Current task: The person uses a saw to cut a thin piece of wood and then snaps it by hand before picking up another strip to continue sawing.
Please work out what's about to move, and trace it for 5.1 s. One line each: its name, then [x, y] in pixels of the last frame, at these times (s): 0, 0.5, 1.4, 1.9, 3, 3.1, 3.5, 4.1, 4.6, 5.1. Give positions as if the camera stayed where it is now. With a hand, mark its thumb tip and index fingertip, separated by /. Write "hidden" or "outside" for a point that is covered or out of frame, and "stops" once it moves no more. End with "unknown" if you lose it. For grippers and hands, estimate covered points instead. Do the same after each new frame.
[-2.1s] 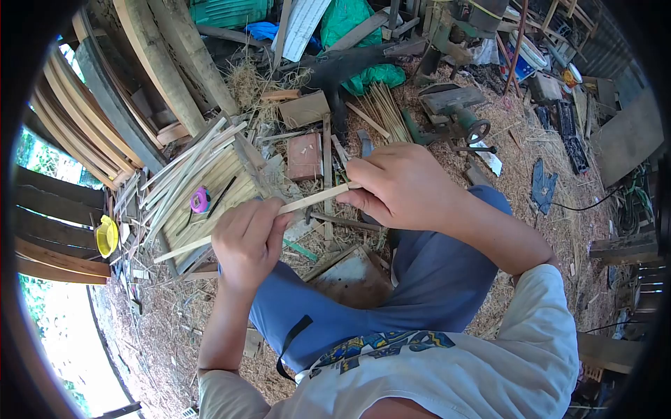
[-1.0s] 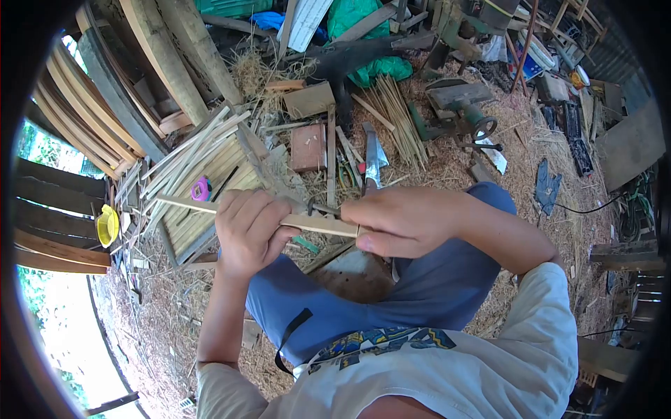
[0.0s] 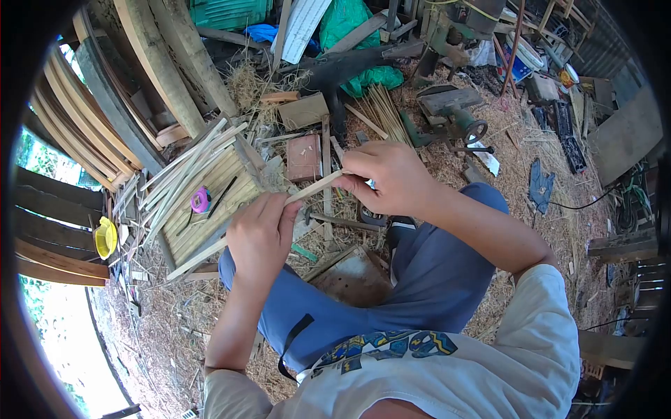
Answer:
thin pale wooden strip: [257, 222] [264, 225] [273, 199] [262, 201] [259, 202] [254, 203] [229, 165] [226, 166] [254, 167] [239, 206]
left hand: [293, 202]/[285, 202] [292, 219]/[281, 220] [308, 185]/[292, 187] [286, 193]/[276, 192] [298, 197]/[287, 189] [297, 199]/[286, 189] [275, 173]/[260, 150] [192, 147]/[193, 138] [256, 166]/[262, 159] [242, 201]/[247, 194]
right hand: [337, 186]/[355, 177] [344, 203]/[328, 196] [378, 118]/[365, 146] [340, 163]/[327, 161] [348, 180]/[351, 187] [344, 184]/[349, 191] [337, 202]/[340, 200] [330, 222]/[336, 212] [353, 204]/[358, 200] [363, 229]/[364, 219]

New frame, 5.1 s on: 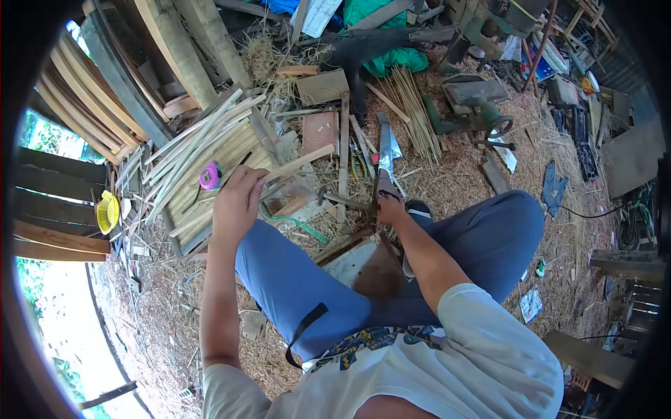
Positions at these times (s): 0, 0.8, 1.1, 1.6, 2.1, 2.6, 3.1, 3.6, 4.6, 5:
thin pale wooden strip: [255, 185] [239, 201] [232, 207] [231, 212] [227, 195] [225, 200] [227, 198] [221, 197] stops
hand saw with dark handle: [385, 166] [377, 160] [378, 115] [331, 149] [289, 200] [242, 222] [217, 245] [195, 217] [203, 201] [208, 194]
left hand: [259, 180]/[265, 173] [251, 197]/[255, 182] [245, 201]/[250, 186] [239, 203]/[242, 199] [249, 186]/[248, 177] [257, 186]/[250, 169] [273, 167]/[265, 163] [269, 161]/[261, 158] [268, 162]/[270, 151] [267, 162]/[271, 152]
right hand: [377, 213]/[379, 203] [383, 170]/[396, 160] [401, 119]/[419, 117] [407, 154]/[429, 148] [393, 197]/[414, 185] [370, 208]/[389, 202] [360, 218]/[363, 234] [335, 228]/[343, 236] [328, 231]/[332, 205] [330, 234]/[331, 211]

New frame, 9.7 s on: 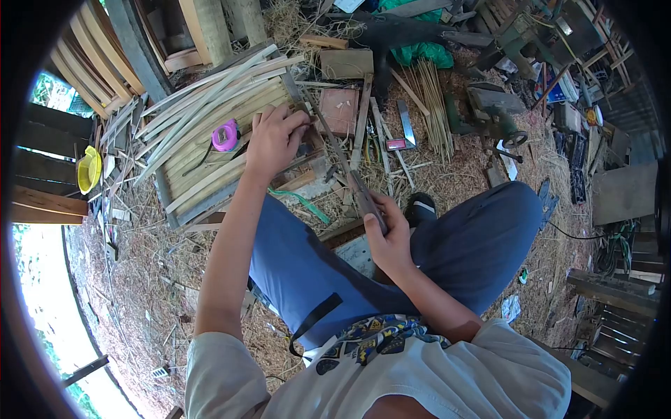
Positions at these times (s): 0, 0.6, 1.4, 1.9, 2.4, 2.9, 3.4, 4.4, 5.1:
hand saw with dark handle: [344, 160] [340, 157] [333, 145] [345, 165] [332, 142] [345, 164] [325, 129] [331, 136] [327, 131]
right hand: [367, 215]/[367, 194] [366, 219]/[370, 198] [359, 207]/[362, 187] [368, 222]/[371, 202] [360, 203]/[362, 186] [371, 223]/[375, 203] [352, 192]/[356, 176] [353, 186]/[356, 172] [352, 186]/[354, 172]

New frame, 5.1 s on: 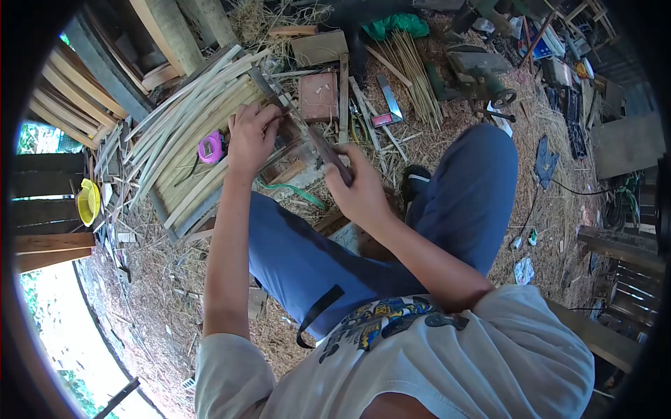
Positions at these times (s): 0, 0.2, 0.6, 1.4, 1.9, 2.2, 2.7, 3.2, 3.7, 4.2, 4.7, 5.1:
hand saw with dark handle: [299, 119] [320, 148] [323, 145] [310, 140] [304, 122] [298, 112] [325, 144] [313, 124] [312, 133] [317, 133] [301, 116] [324, 145]
right hand: [332, 170]/[334, 155] [349, 194]/[351, 178] [357, 199]/[359, 184] [349, 197]/[352, 179] [341, 177]/[344, 163] [336, 165]/[341, 151] [361, 195]/[364, 175] [345, 170]/[349, 159] [347, 184]/[351, 168] [352, 184]/[356, 167] [331, 160]/[337, 148] [351, 185]/[355, 171]

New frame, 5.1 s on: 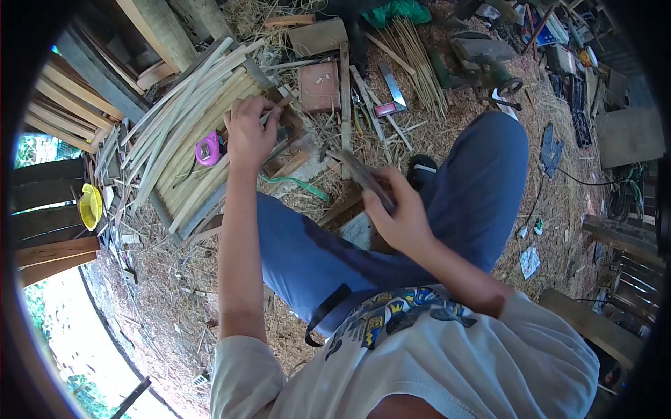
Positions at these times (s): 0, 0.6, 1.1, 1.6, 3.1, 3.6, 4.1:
hand saw with dark handle: [328, 141] [301, 111] [333, 143] [301, 106] [299, 107] [337, 145] [303, 108]
right hand: [358, 183]/[362, 167] [339, 160]/[344, 145] [365, 188]/[370, 173] [338, 156]/[344, 144] [330, 152]/[339, 138] [367, 187]/[371, 171] [334, 145]/[343, 134]

